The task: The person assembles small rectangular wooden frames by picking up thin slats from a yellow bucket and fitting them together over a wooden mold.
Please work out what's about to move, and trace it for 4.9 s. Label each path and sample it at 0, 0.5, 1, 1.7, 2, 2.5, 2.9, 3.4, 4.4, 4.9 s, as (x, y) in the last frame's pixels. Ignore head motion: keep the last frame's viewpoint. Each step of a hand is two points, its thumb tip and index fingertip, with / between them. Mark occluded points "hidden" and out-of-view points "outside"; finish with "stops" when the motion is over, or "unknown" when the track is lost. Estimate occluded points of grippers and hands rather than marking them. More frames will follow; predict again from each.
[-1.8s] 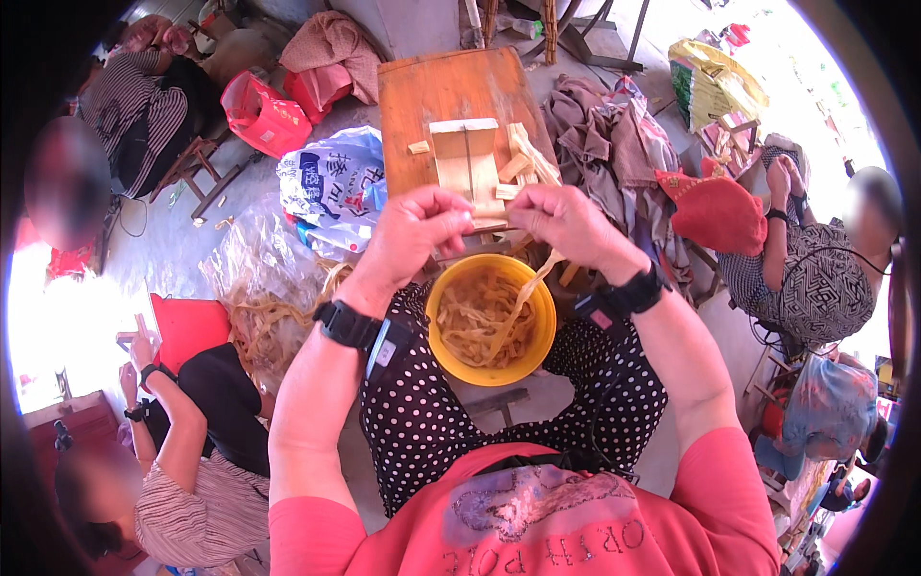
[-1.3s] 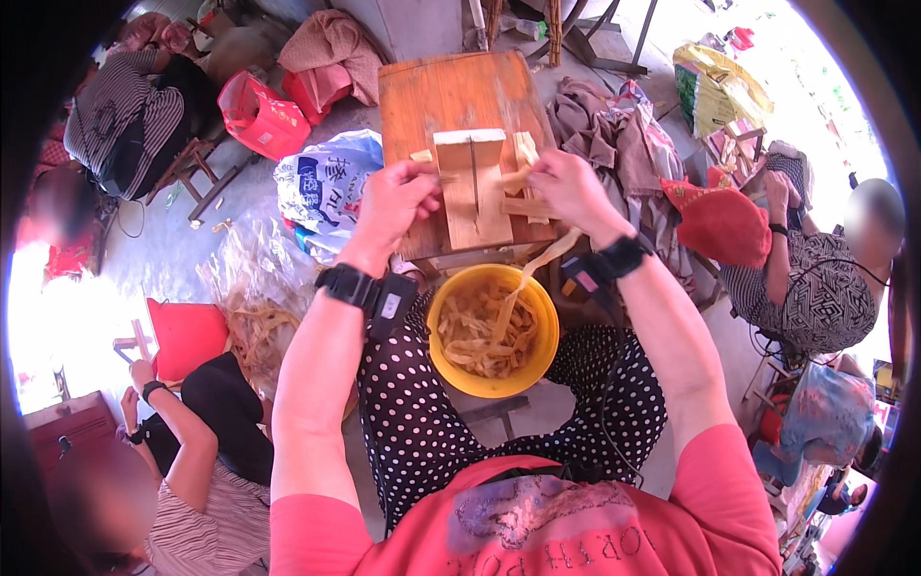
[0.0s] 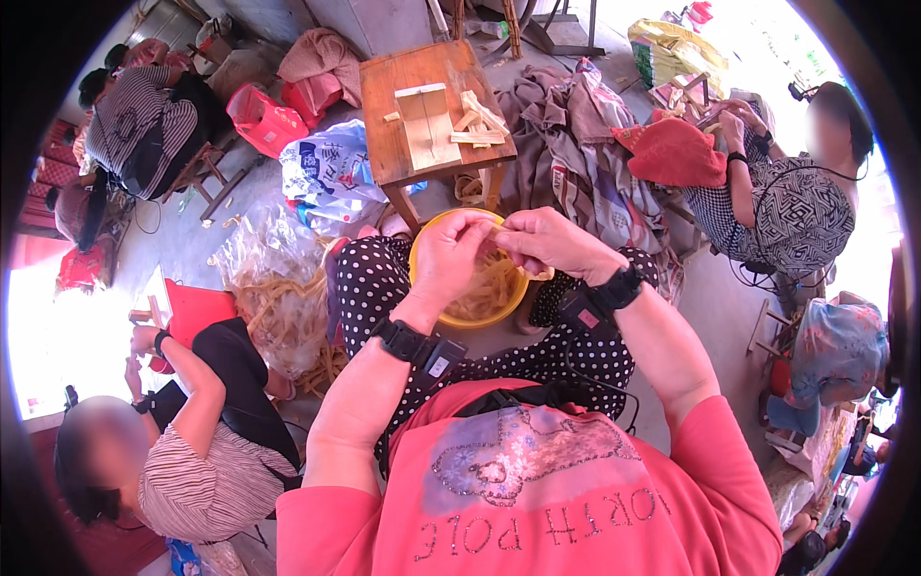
long pale yellow strip: (530, 268) (551, 273) (517, 239) (490, 205) (502, 214) (499, 216) (486, 197) (472, 190) (455, 153) (465, 138)
left hand: (484, 232)/(489, 227) (508, 266)/(511, 264) (511, 261)/(524, 246) (478, 222)/(485, 203) (498, 230)/(499, 216) (467, 225)/(459, 218) (430, 219)/(428, 210) (449, 193)/(459, 174) (406, 127)/(408, 127) (389, 107)/(392, 108)
right hand: (506, 240)/(513, 260) (530, 252)/(532, 258) (506, 256)/(500, 276) (509, 209)/(505, 212) (507, 220)/(515, 223) (505, 214)/(507, 219) (504, 193)/(506, 203) (483, 193)/(486, 198) (439, 128)/(442, 135) (448, 94)/(450, 99)

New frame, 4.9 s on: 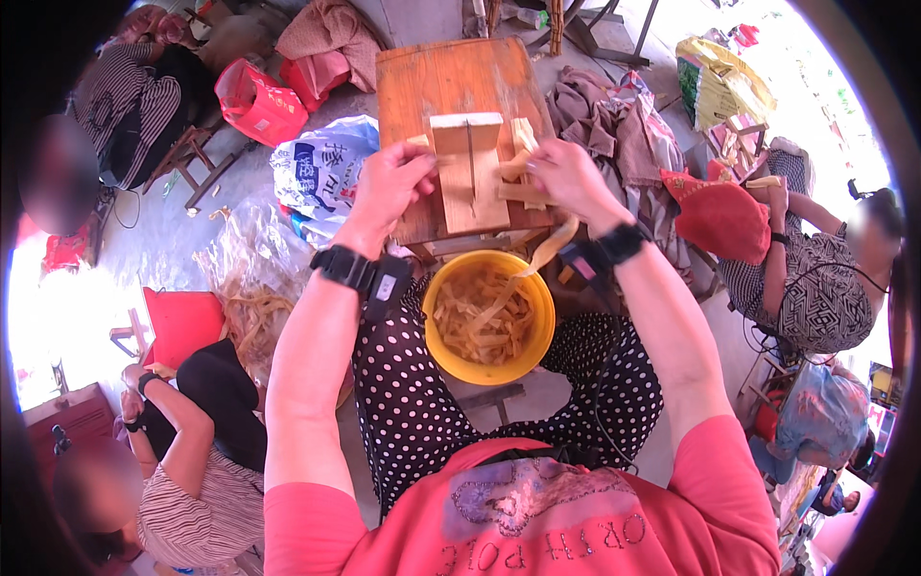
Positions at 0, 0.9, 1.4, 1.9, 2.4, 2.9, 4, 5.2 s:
long pale yellow strip: (550, 246) (591, 442) (593, 465) (618, 520) (590, 465) (566, 433) (568, 440) (557, 271)
left hand: (436, 165)/(438, 164) (510, 385)/(514, 391) (569, 443)/(576, 426) (584, 525)/(587, 511) (575, 491)/(594, 483) (561, 467)/(578, 441) (504, 416)/(498, 404) (455, 212)/(457, 213)
right hand: (535, 163)/(534, 169) (593, 389)/(583, 398) (609, 457)/(604, 454) (620, 511)/(611, 496) (574, 458)/(568, 489) (594, 419)/(582, 409) (555, 411)/(552, 410) (525, 213)/(526, 218)

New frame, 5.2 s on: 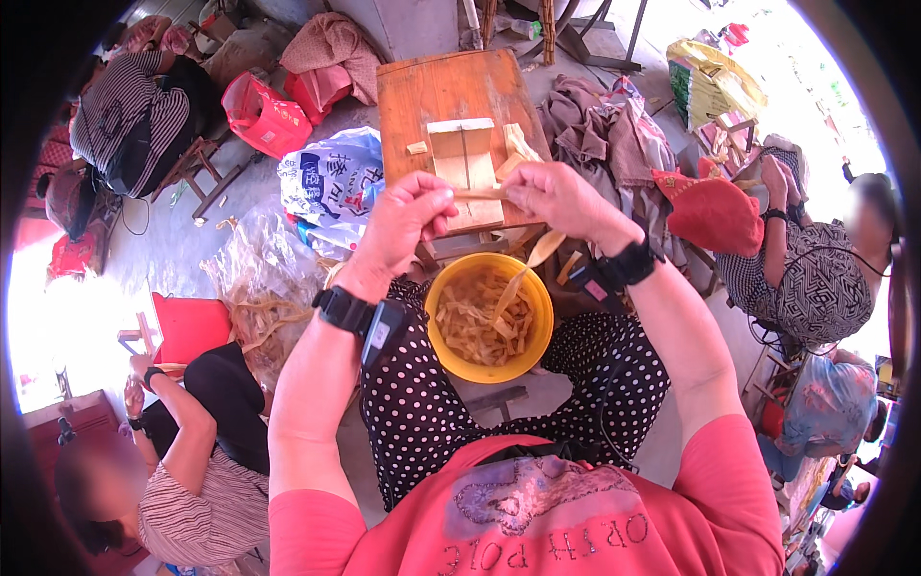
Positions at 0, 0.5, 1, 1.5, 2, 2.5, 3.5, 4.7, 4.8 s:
long pale yellow strip: (540, 252) (537, 226) (544, 365) (565, 385) (613, 471) (555, 404) (559, 357) (539, 346) (536, 352)
left hand: (447, 203)/(449, 204) (430, 186)/(435, 186) (470, 308)/(479, 328) (545, 387)/(544, 368) (560, 460)/(558, 449) (551, 435)/(570, 425) (578, 401)/(579, 366) (496, 347)/(490, 331) (485, 352)/(485, 333)
right hand: (508, 202)/(510, 207) (513, 172)/(516, 181) (532, 324)/(526, 331) (562, 413)/(573, 401) (591, 465)/(588, 451) (566, 391)/(551, 426) (582, 345)/(564, 329) (552, 346)/(549, 349) (550, 357)/(551, 355)

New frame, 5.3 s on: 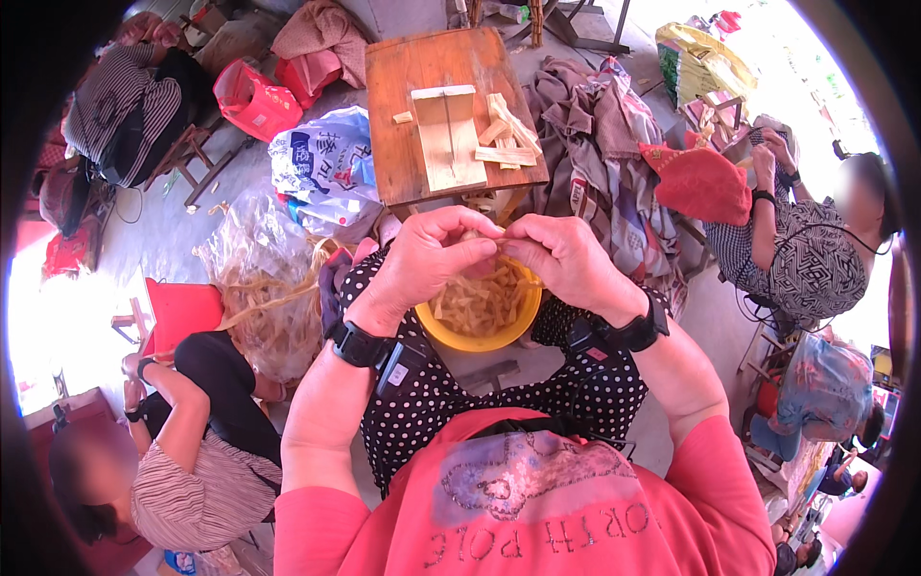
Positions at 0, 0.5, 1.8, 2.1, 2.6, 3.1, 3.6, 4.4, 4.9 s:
long pale yellow strip: (504, 242) (519, 192) (556, 339) (526, 315) (576, 397) (519, 314) (511, 279) (527, 309) (511, 281)
left hand: (490, 252)/(497, 241) (430, 140)/(436, 139) (486, 301)/(491, 310) (499, 297)/(506, 295) (517, 372)/(526, 340) (515, 342)/(535, 331) (521, 320)/(528, 304) (520, 312)/(520, 309) (500, 292)/(490, 276)
right hand: (510, 255)/(514, 248) (482, 137)/(485, 141) (538, 275)/(536, 291) (532, 309)/(534, 327) (548, 379)/(544, 376) (537, 317)/(527, 348) (538, 276)/(523, 279) (518, 284)/(523, 292) (512, 265)/(512, 275)

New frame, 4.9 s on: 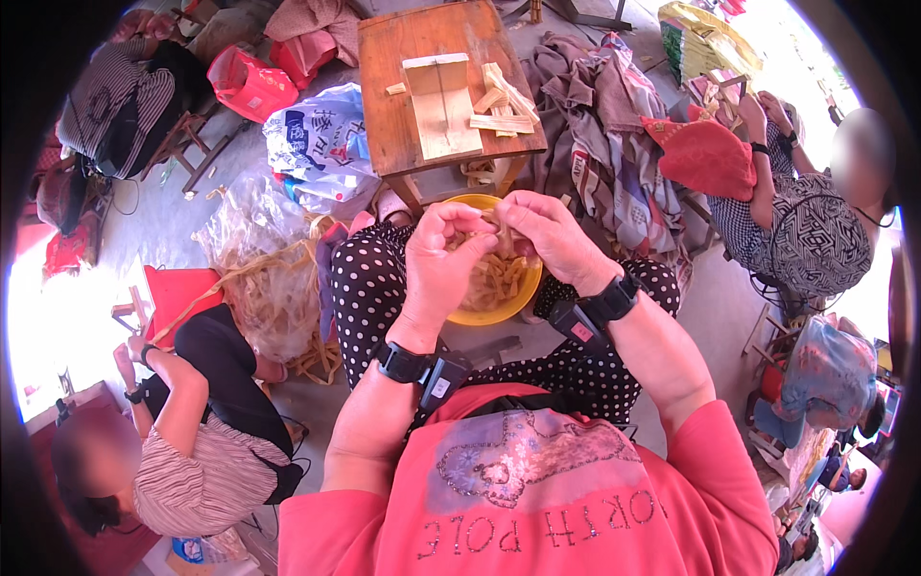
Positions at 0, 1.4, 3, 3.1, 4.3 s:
long pale yellow strip: (504, 236) (489, 210) (494, 127) (494, 128) (551, 306)
left hand: (492, 248)/(481, 231) (468, 219)/(485, 207) (394, 80)/(400, 81) (397, 79)/(402, 80) (466, 245)/(474, 247)
right hand: (504, 218)/(504, 230) (507, 218)/(511, 218) (456, 75)/(454, 76) (456, 74)/(456, 76) (551, 217)/(538, 233)

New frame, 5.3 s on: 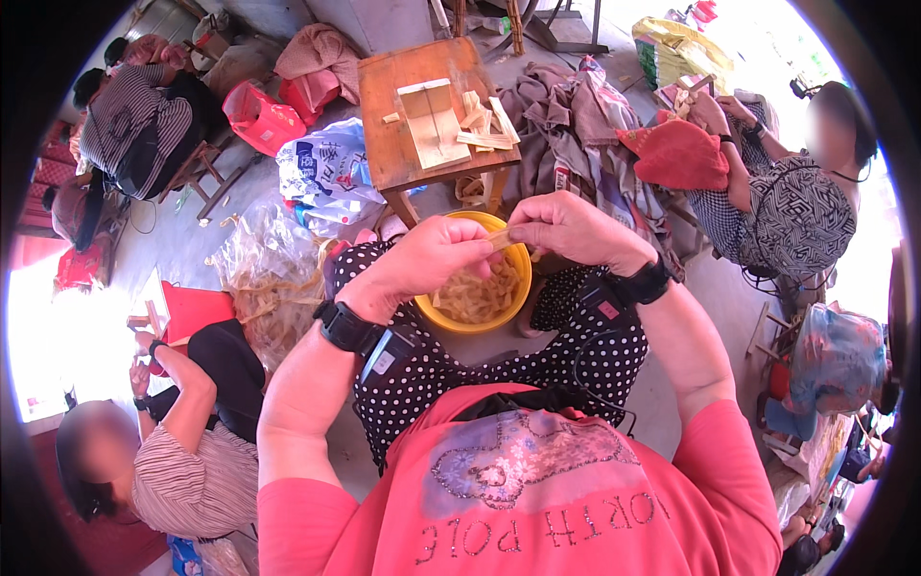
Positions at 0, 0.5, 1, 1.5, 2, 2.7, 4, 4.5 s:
long pale yellow strip: (502, 239) (483, 227) (464, 207) (498, 252) (472, 211) (457, 194) (452, 171) (448, 163)
left hand: (488, 257)/(498, 260) (476, 242)/(489, 228) (461, 229)/(472, 218) (476, 243)/(476, 244) (466, 216)/(457, 199) (423, 206)/(421, 199) (419, 184)/(424, 173) (426, 162)/(431, 159)
right hand: (513, 238)/(515, 247) (477, 238)/(475, 255) (480, 208)/(474, 208) (477, 228)/(481, 235) (476, 199)/(475, 208) (464, 199)/(469, 199) (463, 175)/(470, 182) (457, 162)/(462, 176)

